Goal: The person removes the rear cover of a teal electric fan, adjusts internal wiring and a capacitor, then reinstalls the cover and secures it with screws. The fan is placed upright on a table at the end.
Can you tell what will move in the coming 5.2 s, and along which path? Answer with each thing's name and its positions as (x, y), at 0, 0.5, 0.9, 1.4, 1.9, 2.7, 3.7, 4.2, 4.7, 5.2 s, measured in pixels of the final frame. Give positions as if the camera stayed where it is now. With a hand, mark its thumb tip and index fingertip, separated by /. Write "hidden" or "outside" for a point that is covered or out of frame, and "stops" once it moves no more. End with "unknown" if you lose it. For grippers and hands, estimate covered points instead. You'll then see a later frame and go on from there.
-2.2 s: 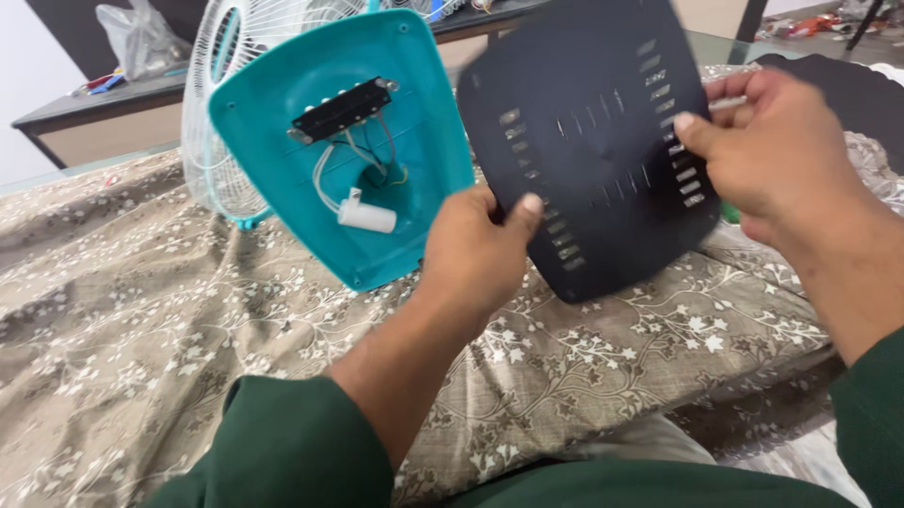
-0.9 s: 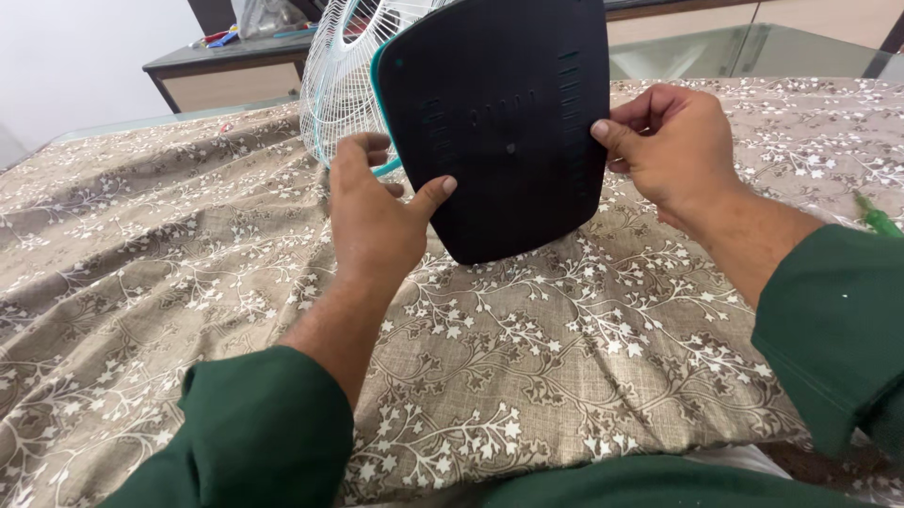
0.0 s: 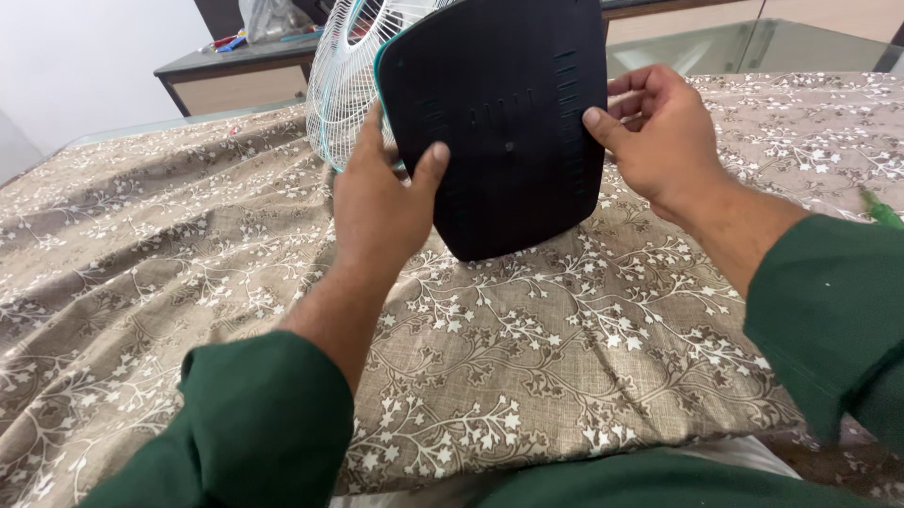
black plastic base cover: (501, 127) (499, 100) (486, 62) (491, 104) (498, 123) (493, 119) (498, 118) (496, 124) (493, 130) (490, 135)
teal fan with white cage: (369, 85) (352, 68) (343, 59) (366, 76) (371, 83) (364, 74) (350, 34) (364, 77) (367, 90) (367, 90)
left hand: (442, 149)/(368, 95) (423, 56)/(407, 53) (438, 52)/(426, 55) (473, 155)/(441, 130) (485, 225)/(442, 157) (484, 241)/(453, 187) (466, 76)/(417, 56) (480, 245)/(449, 210) (486, 250)/(450, 201) (459, 279)/(456, 274)
right hand: (590, 120)/(612, 97) (585, 48)/(554, 53) outside/(542, 43) (537, 110)/(530, 101) (542, 140)/(539, 120) (540, 219)/(530, 166) (541, 34)/(547, 33) (539, 230)/(547, 187) (535, 226)/(546, 181) (531, 225)/(546, 184)

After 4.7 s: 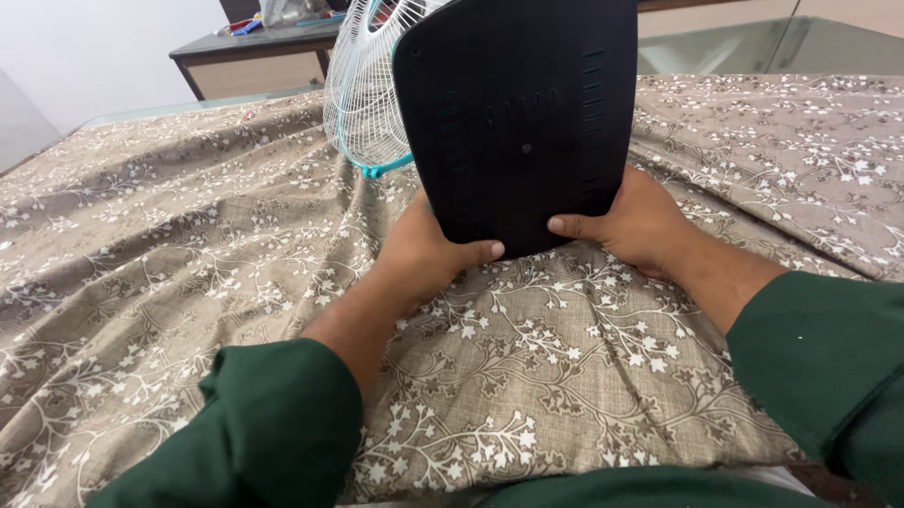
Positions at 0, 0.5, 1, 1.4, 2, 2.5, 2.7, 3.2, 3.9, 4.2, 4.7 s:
small silver screw: hidden hidden hidden hidden hidden hidden hidden hidden (550, 272) (556, 253) (556, 257)
left hand: (501, 251)/(464, 198) (472, 280)/(468, 274) (549, 310)/(483, 303) (559, 320)/(494, 280) (613, 351)/(551, 257) (490, 357)/(479, 314) (420, 348)/(401, 332) (392, 343)/(389, 323) (527, 299)/(516, 272) (519, 290)/(513, 282) (545, 299)/(541, 283)
right hand: (552, 228)/(565, 181) (548, 226)/(564, 184) (559, 213)/(568, 176) (566, 193)/(569, 173) (567, 201)/(574, 174) (616, 236)/(626, 225) (558, 276)/(561, 259) (540, 299)/(553, 291) (557, 275)/(552, 273) (567, 259)/(561, 249) (566, 262)/(561, 257)

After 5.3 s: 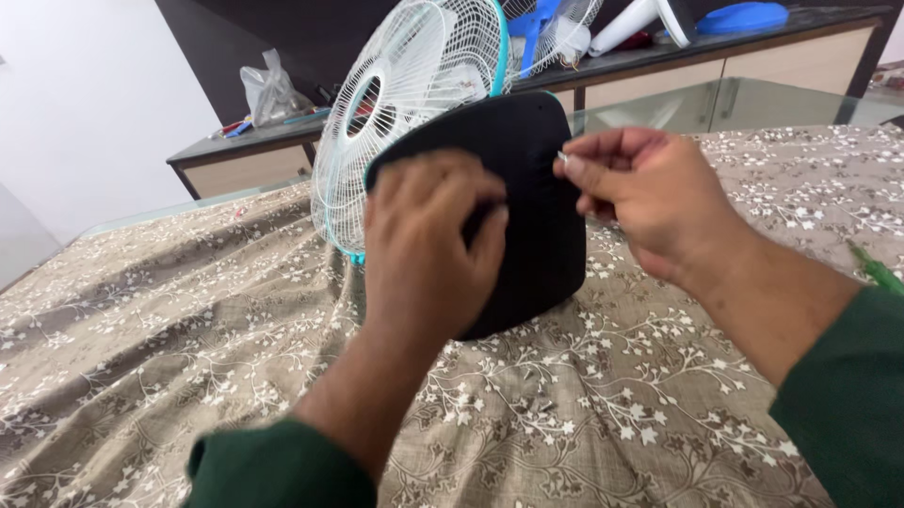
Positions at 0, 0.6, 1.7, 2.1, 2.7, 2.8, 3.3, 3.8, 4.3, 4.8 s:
small silver screw: (562, 158) (547, 106) stops
small silver screw: hidden (533, 373) (533, 373) (533, 373) (527, 370) (510, 345) (376, 185) (378, 174) hidden hidden
left hand: (500, 212)/(495, 193) (526, 149)/(491, 90) (525, 142)/(489, 84) (491, 125)/(441, 49) (340, 208)/(341, 210) (345, 198)/(343, 189) (371, 193)/(363, 147) (377, 186)/(377, 149) (380, 175)/(366, 145) (388, 171)/(394, 163)
right hand: (572, 163)/(570, 152) (544, 115)/(555, 106) (704, 199)/(714, 199) (632, 304)/(644, 297) (522, 372)/(527, 361) (501, 352)/(511, 348) (370, 176)/(381, 177) (373, 166)/(407, 151) (403, 177)/(430, 153) (466, 309)/(488, 265)

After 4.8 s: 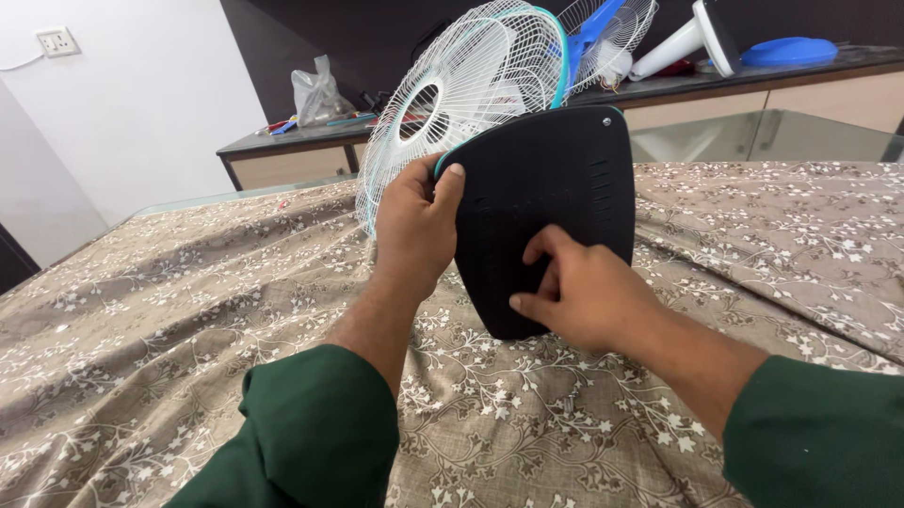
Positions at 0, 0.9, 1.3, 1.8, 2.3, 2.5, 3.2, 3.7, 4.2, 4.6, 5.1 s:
small silver screw: (568, 404) (575, 400) (579, 399) (634, 302) (627, 294) stops
left hand: (457, 167)/(460, 161) (510, 293)/(492, 277) (498, 329)/(496, 290) (517, 311)/(493, 284) stops
right hand: (516, 303)/(539, 264) (582, 404)/(565, 383) (576, 402)/(585, 401) (641, 305)/(637, 304) (633, 300)/(632, 300) (632, 301)/(632, 300) (628, 302)/(620, 276) (628, 305)/(608, 284) (627, 295)/(610, 281) (626, 296)/(609, 274) (642, 287)/(629, 262)

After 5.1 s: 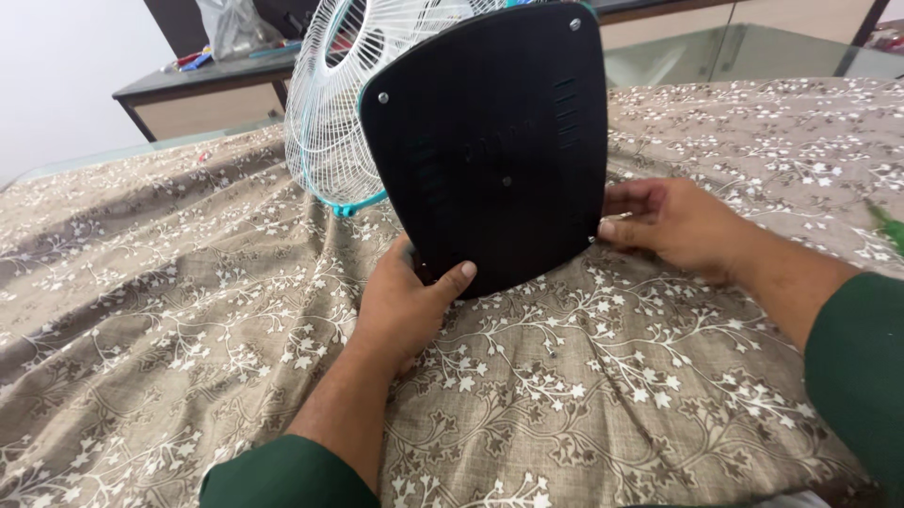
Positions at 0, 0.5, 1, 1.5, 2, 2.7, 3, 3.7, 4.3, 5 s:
green-handled screwdriver: (888, 226) (879, 213) (661, 257) (648, 284) (626, 269) (642, 274) (621, 266) (620, 267) (646, 276) (649, 278)
left hand: (470, 270)/(443, 244) (471, 261)/(443, 236) (479, 246)/(452, 233) (478, 248)/(453, 236) (481, 256)/(456, 242) (488, 256)/(459, 246) (485, 257)/(457, 242) (485, 254)/(458, 242) (487, 257)/(461, 241) (491, 254)/(466, 247)
right hand: (606, 232)/(591, 205) (852, 231)/(901, 222) (656, 270)/(647, 240) (630, 287)/(623, 258) (632, 264)/(624, 267) (623, 251)/(619, 271) (623, 264)/(633, 271) (620, 262)/(635, 268) (605, 245)/(604, 256) (612, 241)/(607, 253)

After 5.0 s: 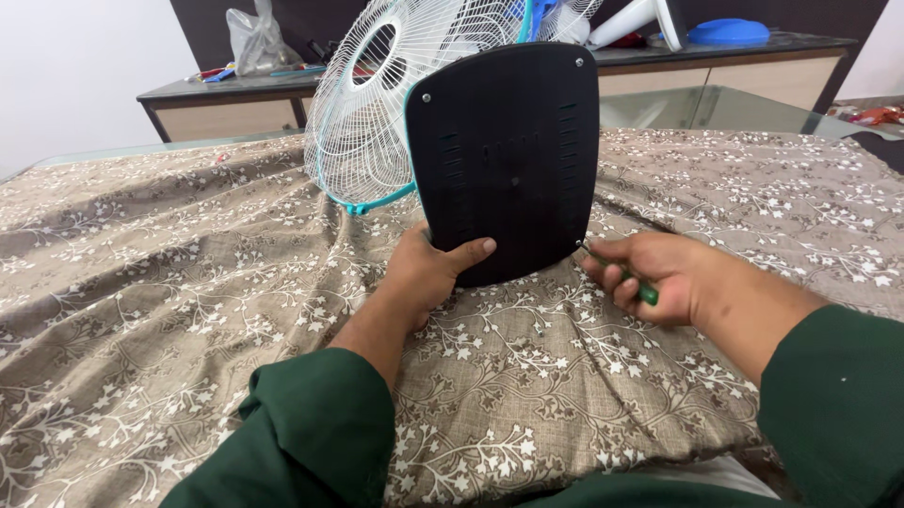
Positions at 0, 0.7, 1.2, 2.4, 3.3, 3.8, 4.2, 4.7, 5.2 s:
green-handled screwdriver: (626, 277) (621, 286) (587, 287) (488, 281) (525, 291) (511, 300) (506, 300) (491, 295) (514, 312)
left hand: (493, 245)/(470, 242) (494, 248)/(470, 241) (472, 218)/(470, 224) (447, 293)/(445, 252) (457, 292)/(448, 250) (456, 288)/(448, 250) stops
right hand: (596, 247)/(591, 258) (601, 259)/(588, 262) (547, 288)/(556, 299) (463, 288)/(474, 286) (528, 306)/(515, 296) (493, 306)/(493, 285) (493, 304)/(491, 287) (489, 291)/(491, 303) (493, 289)/(491, 299)

